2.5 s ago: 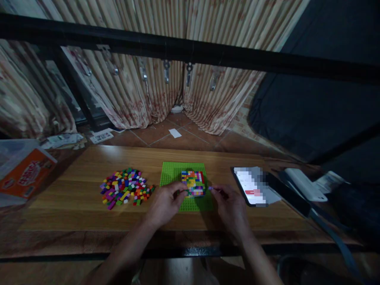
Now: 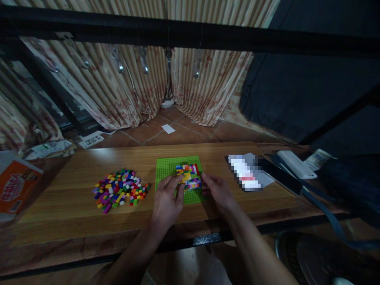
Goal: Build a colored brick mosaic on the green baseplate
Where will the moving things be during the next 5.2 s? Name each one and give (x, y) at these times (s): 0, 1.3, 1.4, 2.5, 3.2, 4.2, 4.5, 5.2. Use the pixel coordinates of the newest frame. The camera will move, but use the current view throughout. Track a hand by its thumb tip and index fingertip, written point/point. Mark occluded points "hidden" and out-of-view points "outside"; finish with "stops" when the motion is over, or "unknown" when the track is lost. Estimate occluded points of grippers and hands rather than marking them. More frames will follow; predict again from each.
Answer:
left hand: (182, 185)/(185, 178) (142, 186)/(147, 187) (145, 189)/(150, 190) (191, 186)/(194, 183) (196, 183)/(197, 185) (193, 182)/(196, 171) (192, 183)/(196, 171) (141, 180)/(144, 179)
right hand: (202, 173)/(200, 180) (200, 175)/(200, 180) (200, 175)/(200, 180) (202, 173)/(200, 179) (202, 173)/(199, 179) (198, 180)/(197, 175) (198, 180)/(197, 176) (203, 175)/(203, 174)

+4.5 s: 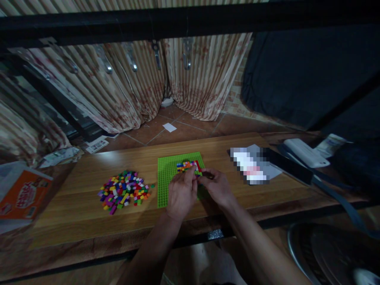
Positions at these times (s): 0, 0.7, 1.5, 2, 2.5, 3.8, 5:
small dark green brick: (153, 185) (153, 185) (158, 180) (193, 179) hidden hidden hidden
left hand: (194, 180)/(197, 167) (143, 181)/(146, 179) (156, 183)/(161, 184) (191, 183)/(196, 182) (192, 182)/(194, 176) (191, 181)/(195, 172) (144, 190)/(149, 190)

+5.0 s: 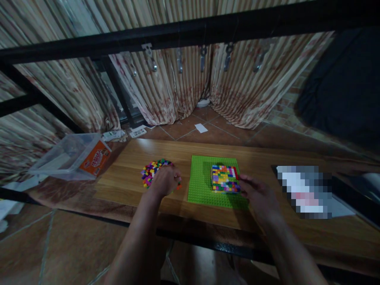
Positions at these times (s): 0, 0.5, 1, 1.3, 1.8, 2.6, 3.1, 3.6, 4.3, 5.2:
left hand: (177, 179)/(181, 181) (179, 175)/(181, 178) (215, 179)/(217, 181) (226, 183)/(227, 186) (226, 182)/(228, 182) (223, 181)/(227, 177) (223, 181)/(228, 178) (214, 177)/(218, 174) unknown
right hand: (237, 181)/(238, 177) (238, 179)/(238, 176) (243, 177)/(241, 174) (240, 178)/(238, 174) (236, 179)/(236, 175) (230, 178)/(233, 172) (231, 178)/(232, 172) (237, 177)/(235, 176) stops

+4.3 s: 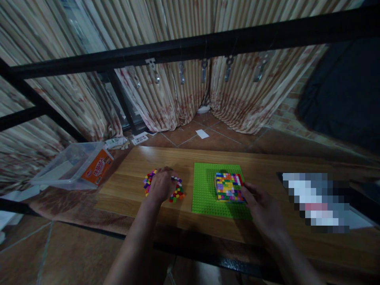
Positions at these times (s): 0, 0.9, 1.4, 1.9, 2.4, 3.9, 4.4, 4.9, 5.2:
small lilac brick: hidden hidden (220, 185) (231, 188) (233, 193) (235, 190) stops
right hand: (242, 187)/(241, 185) (241, 187)/(240, 185) (245, 184)/(240, 182) (235, 191)/(230, 187) (235, 193)/(232, 192) (243, 191)/(238, 189) stops

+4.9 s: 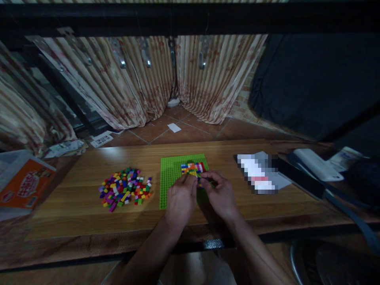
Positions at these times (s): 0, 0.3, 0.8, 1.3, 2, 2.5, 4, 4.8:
small dark blue brick: hidden hidden hidden hidden hidden hidden (164, 174) (191, 182)
left hand: (195, 182)/(198, 184) (195, 184)/(198, 185) (195, 183)/(198, 184) (195, 182)/(198, 183) (193, 184)/(196, 179) (193, 184)/(196, 176) (162, 177)/(166, 178) (189, 184)/(190, 185)

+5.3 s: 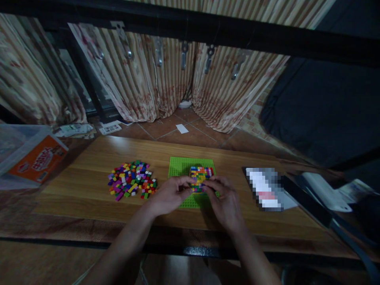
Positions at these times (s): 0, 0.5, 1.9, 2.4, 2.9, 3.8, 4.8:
small dark blue brick: (197, 185) (199, 190) (198, 188) (205, 183) (205, 181) (204, 184) (201, 187)
left hand: (194, 191)/(199, 186) (199, 199)/(207, 188) (198, 190)/(200, 192) (203, 186)/(206, 189) (202, 187)/(205, 182) (208, 183)/(207, 185) (200, 190)/(206, 192)
right hand: (206, 187)/(201, 185) (207, 185)/(205, 181) (211, 178)/(211, 175) (215, 178)/(215, 176) (212, 180)/(213, 175) (208, 185)/(205, 182) (206, 185)/(204, 184)

